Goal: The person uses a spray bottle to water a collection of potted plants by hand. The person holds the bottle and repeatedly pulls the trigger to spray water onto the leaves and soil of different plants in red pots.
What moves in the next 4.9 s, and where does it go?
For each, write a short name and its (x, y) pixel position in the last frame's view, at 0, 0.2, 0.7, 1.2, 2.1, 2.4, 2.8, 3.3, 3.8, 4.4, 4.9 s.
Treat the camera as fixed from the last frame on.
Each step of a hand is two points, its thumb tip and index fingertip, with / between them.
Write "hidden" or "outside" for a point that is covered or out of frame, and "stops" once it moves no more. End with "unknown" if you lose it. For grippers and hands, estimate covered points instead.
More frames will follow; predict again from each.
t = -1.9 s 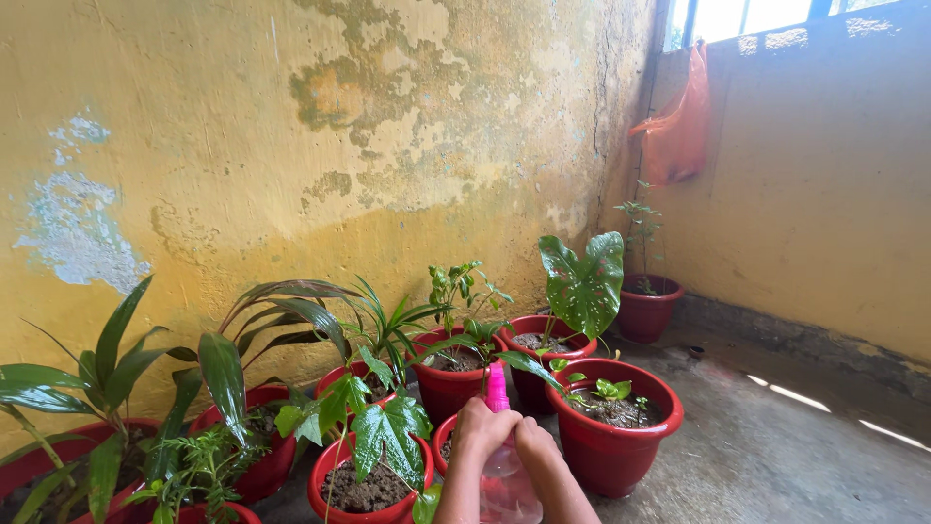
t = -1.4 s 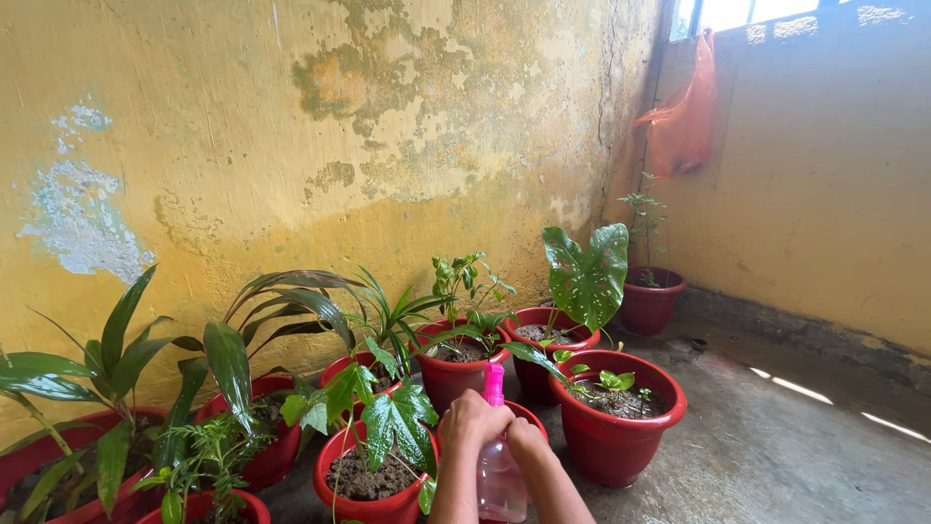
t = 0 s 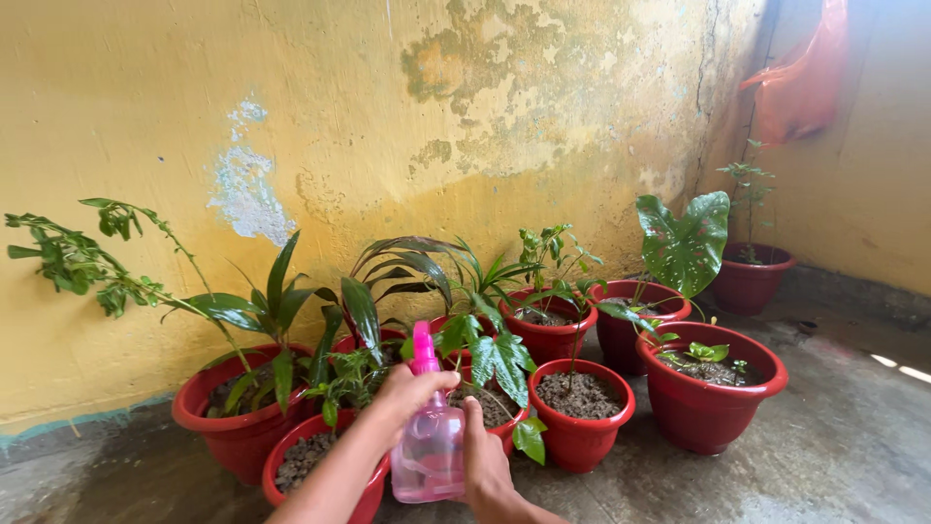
clear pink spray bottle: (429, 429) (452, 459) (481, 467) (505, 481) (584, 503) (580, 491) (553, 470) (477, 505) outside (388, 462) (391, 433)
left hand: (455, 377)/(444, 382) (472, 417)/(458, 419) (494, 431)/(479, 431) (541, 457)/(514, 431) (611, 480)/(568, 442) (563, 439)/(554, 433) (488, 442)/(532, 458) (418, 482)/(462, 494) (313, 511)/(367, 516) (338, 405)/(358, 453) (372, 363)/(363, 391)
right hand: (476, 404)/(456, 434) (483, 459)/(488, 439) (517, 463)/(508, 462) (560, 459)/(527, 456) (627, 478)/(593, 474) (619, 484)/(577, 473) (585, 433)/(554, 452) (428, 463)/(432, 445) (342, 487)/(356, 501) (359, 413)/(376, 438) (371, 398)/(390, 396)

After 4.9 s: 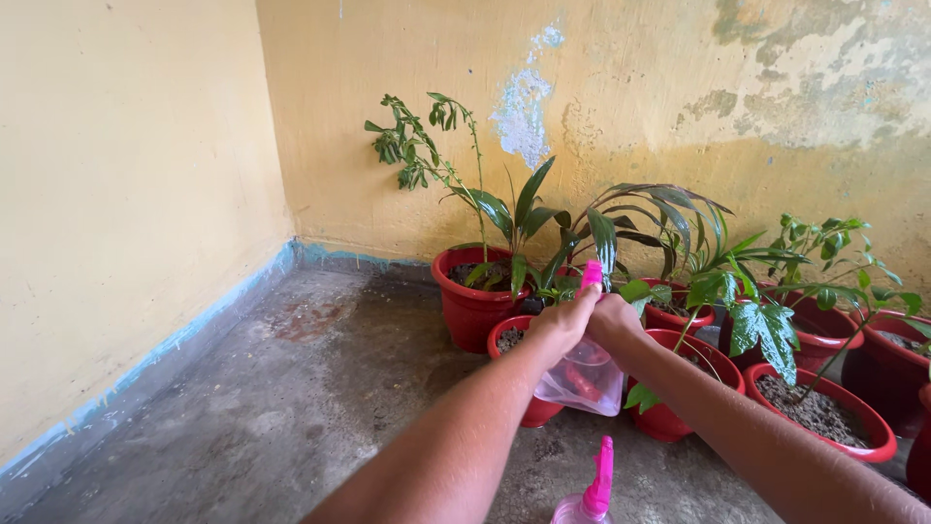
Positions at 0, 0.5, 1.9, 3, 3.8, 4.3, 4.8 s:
clear pink spray bottle: (583, 352) (582, 346) (574, 340) (560, 383) (551, 389) (541, 376) (544, 411)
left hand: (596, 283)/(570, 309) (588, 280)/(566, 313) (579, 271)/(570, 306) (555, 292)/(553, 356) (547, 298)/(534, 357) (547, 293)/(540, 345) (547, 323)/(537, 376)
right hand: (573, 318)/(585, 325) (561, 307)/(568, 317) (556, 289)/(558, 289) (544, 317)/(558, 337) (533, 331)/(550, 347) (526, 315)/(543, 323) (527, 349)/(544, 359)

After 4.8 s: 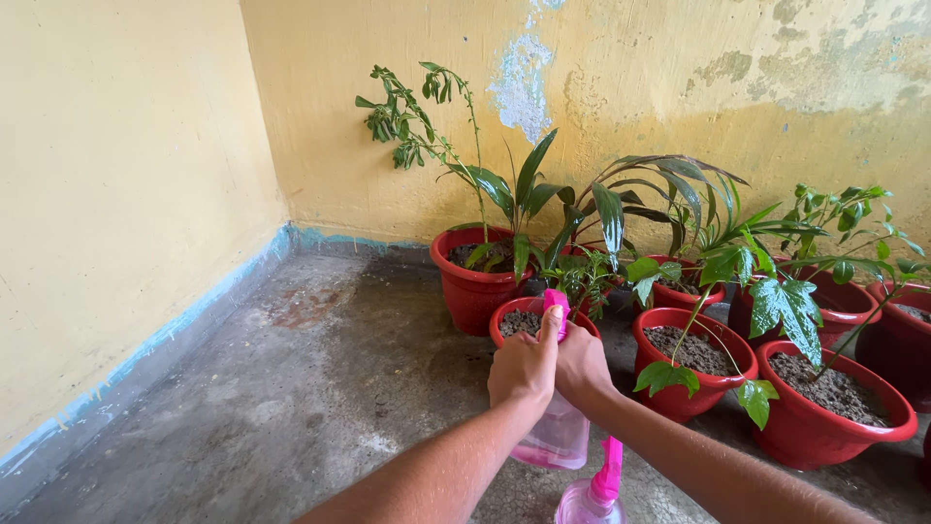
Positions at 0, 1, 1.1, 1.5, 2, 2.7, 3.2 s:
clear pink spray bottle: (553, 397) (527, 392) (525, 388) (508, 368) (500, 271) (515, 265) (547, 280)
left hand: (555, 307)/(545, 361) (538, 310)/(522, 356) (532, 305)/(518, 353) (505, 288)/(502, 333) (504, 181)/(488, 244) (532, 183)/(506, 242) (568, 202)/(535, 253)
right hand: (534, 333)/(552, 343) (510, 333)/(531, 336) (506, 330)/(529, 333) (491, 311)/(508, 314) (486, 208)/(505, 224) (502, 217)/(505, 230) (536, 230)/(552, 241)

